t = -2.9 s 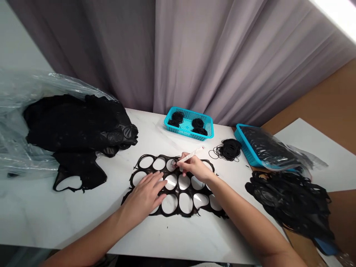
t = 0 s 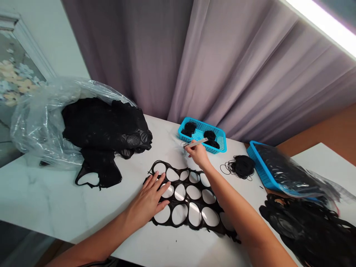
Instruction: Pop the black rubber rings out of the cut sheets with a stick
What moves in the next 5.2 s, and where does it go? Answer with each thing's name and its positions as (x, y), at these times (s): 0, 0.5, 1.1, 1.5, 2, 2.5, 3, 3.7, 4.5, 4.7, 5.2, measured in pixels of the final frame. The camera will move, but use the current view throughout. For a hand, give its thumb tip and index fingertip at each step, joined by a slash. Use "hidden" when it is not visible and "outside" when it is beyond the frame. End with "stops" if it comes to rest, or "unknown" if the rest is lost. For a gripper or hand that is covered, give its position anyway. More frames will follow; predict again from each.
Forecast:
white stick tool: (196, 143) (170, 166) (170, 167) (169, 171) (197, 140) (196, 159) (201, 163) (182, 191) (171, 173) (165, 184) (165, 185)
bunch of black rubber rings: (189, 148) (161, 168) (160, 168) (160, 168) (189, 138) (175, 170) (180, 170) (177, 183) (163, 175) (157, 183) (157, 183)
left hand: (167, 198)/(171, 183) (162, 194)/(160, 179) (161, 193)/(159, 180) (161, 193)/(159, 179) (160, 192)/(159, 180) (176, 171)/(177, 157) (166, 170)/(170, 164) (159, 215)/(165, 202) (154, 218)/(159, 205) stops
right hand: (186, 147)/(190, 149) (162, 174)/(166, 173) (161, 175)/(165, 175) (161, 175)/(165, 176) (188, 141)/(188, 143) (180, 170)/(188, 169) (187, 166)/(195, 167) (169, 197)/(173, 200) (161, 182)/(166, 183) (155, 194)/(161, 194) (156, 193)/(161, 194)

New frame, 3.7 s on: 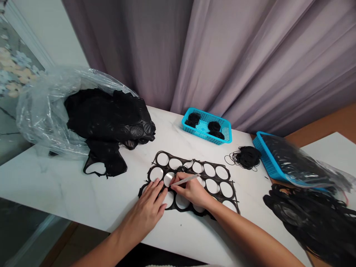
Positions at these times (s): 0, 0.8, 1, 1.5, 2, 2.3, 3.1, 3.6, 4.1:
white stick tool: (185, 179) (175, 163) (169, 173) (169, 174) (180, 156) (210, 145) (203, 190) (200, 211) (223, 167)
bunch of black rubber rings: (181, 172) (166, 164) (160, 173) (160, 173) (173, 150) (192, 153) (196, 182) (197, 191) (224, 161)
left hand: (163, 202)/(169, 190) (159, 204)/(163, 192) (158, 205)/(163, 193) (158, 204)/(163, 193) (157, 203)/(163, 193) (158, 177)/(161, 178) (169, 203)/(177, 198) (171, 220)/(179, 209) (170, 218)/(179, 209)
right hand: (173, 185)/(177, 188) (164, 171)/(170, 172) (159, 183)/(165, 183) (159, 182)/(164, 182) (177, 154)/(176, 158) (194, 147)/(202, 150) (186, 193)/(193, 197) (186, 207)/(190, 213) (214, 169)/(212, 173)

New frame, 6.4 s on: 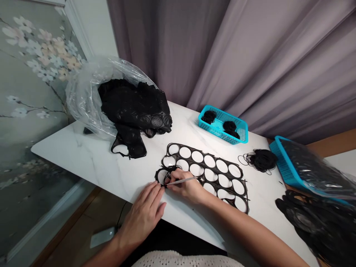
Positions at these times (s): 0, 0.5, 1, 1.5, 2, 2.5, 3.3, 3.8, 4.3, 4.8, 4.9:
white stick tool: (182, 180) (199, 157) (221, 187) (265, 172) (267, 173) (259, 173) (235, 178) (282, 193) outside (326, 231) (308, 220)
black rubber sheet with open holes: (203, 175) (203, 175) (203, 175) (203, 175) (203, 175) (203, 175) (201, 168) (217, 171) (273, 188) (305, 195) (305, 195)
bunch of black rubber rings: (171, 174) (193, 145) (201, 198) (236, 165) (234, 165) (229, 165) (205, 137) (199, 120) (216, 105) (220, 107) hidden
left hand: (164, 202)/(166, 190) (162, 201)/(167, 189) (194, 205)/(209, 169) (230, 162)/(231, 152) (222, 158)/(224, 150) (218, 160)/(217, 147) (214, 138)/(208, 130) (206, 122)/(206, 114) (214, 110)/(218, 102) (235, 107)/(232, 104) (242, 111)/(238, 108)
right hand: (169, 186)/(172, 186) (193, 153)/(193, 157) (205, 199)/(209, 196) (254, 173)/(254, 177) (259, 174)/(257, 178) (250, 175)/(249, 176) (222, 177)/(228, 181) (264, 185)/(258, 189) outside (314, 211)/(306, 215) (302, 206)/(292, 208)

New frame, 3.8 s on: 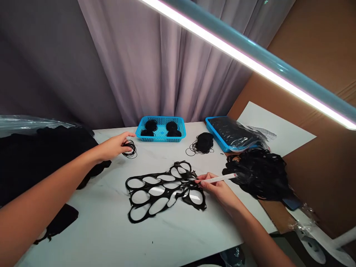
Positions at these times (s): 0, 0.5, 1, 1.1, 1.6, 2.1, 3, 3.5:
white stick tool: (217, 179) (302, 185) (253, 190) (243, 187) (253, 195) (233, 195) (200, 198) (201, 191)
black rubber sheet with open holes: (166, 190) (211, 178) (234, 167) (234, 167) (234, 167) hidden hidden hidden
bunch of black rubber rings: (130, 148) (145, 124) (156, 120) hidden hidden hidden hidden hidden
black rubber sheet with filled circles: hidden hidden hidden hidden hidden (75, 163) (73, 160) (62, 163)
left hand: (135, 149)/(136, 137) (144, 129)/(147, 120) (168, 115)/(165, 114) (175, 116)/(172, 113) (175, 125)/(174, 121) (81, 175)/(82, 168) (69, 143)/(65, 139) (59, 133)/(57, 134)
right hand: (202, 181)/(204, 184) (263, 169)/(266, 174) (241, 178)/(241, 183) (235, 178)/(233, 182) (234, 179)/(234, 181) (217, 188)/(218, 187) (190, 189)/(188, 195) (185, 178)/(183, 185)

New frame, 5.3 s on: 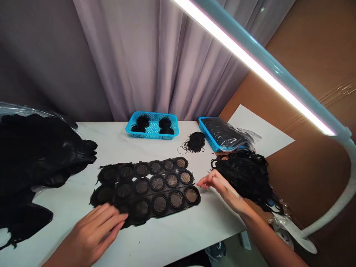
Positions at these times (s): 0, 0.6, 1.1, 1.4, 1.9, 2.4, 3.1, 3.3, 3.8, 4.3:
white stick tool: hidden (198, 170) (198, 173) (205, 159) (191, 158) (188, 171) (181, 158) (180, 159) (192, 150) (185, 175)
thin black rubber discs: (186, 178) (186, 178) (185, 177) (199, 151) hidden hidden hidden hidden hidden (172, 181)
right hand: (210, 181)/(208, 185) (188, 176)/(192, 178) (188, 179)/(191, 182) (199, 159)/(197, 161) (183, 162)/(187, 164) (185, 163)/(184, 165) (172, 166)/(175, 167) (171, 165)/(175, 166) (186, 151)/(184, 153) (175, 182)/(180, 183)

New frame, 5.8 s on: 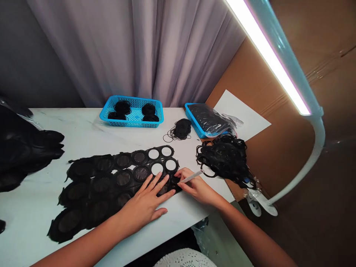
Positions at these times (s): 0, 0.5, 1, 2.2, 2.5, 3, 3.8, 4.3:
white stick tool: (190, 177) (189, 177) (190, 181) (176, 187) (176, 185) (186, 168) (230, 161) (191, 149)
thin black rubber discs: (175, 180) (175, 180) (175, 180) (160, 188) (159, 189) (169, 170) (208, 160) hidden
left hand: (165, 208)/(175, 192) (165, 208)/(176, 192) (164, 208)/(176, 192) (153, 221)/(162, 201) (154, 221)/(163, 201) (151, 226)/(161, 202) (170, 201)/(176, 198) (184, 194)/(192, 189)
right hand: (180, 183)/(180, 186) (179, 183)/(181, 186) (179, 185)/(182, 189) (164, 192)/(163, 196) (164, 194)/(167, 198) (173, 169)/(167, 170) (216, 159)/(215, 159) (177, 155)/(175, 158)

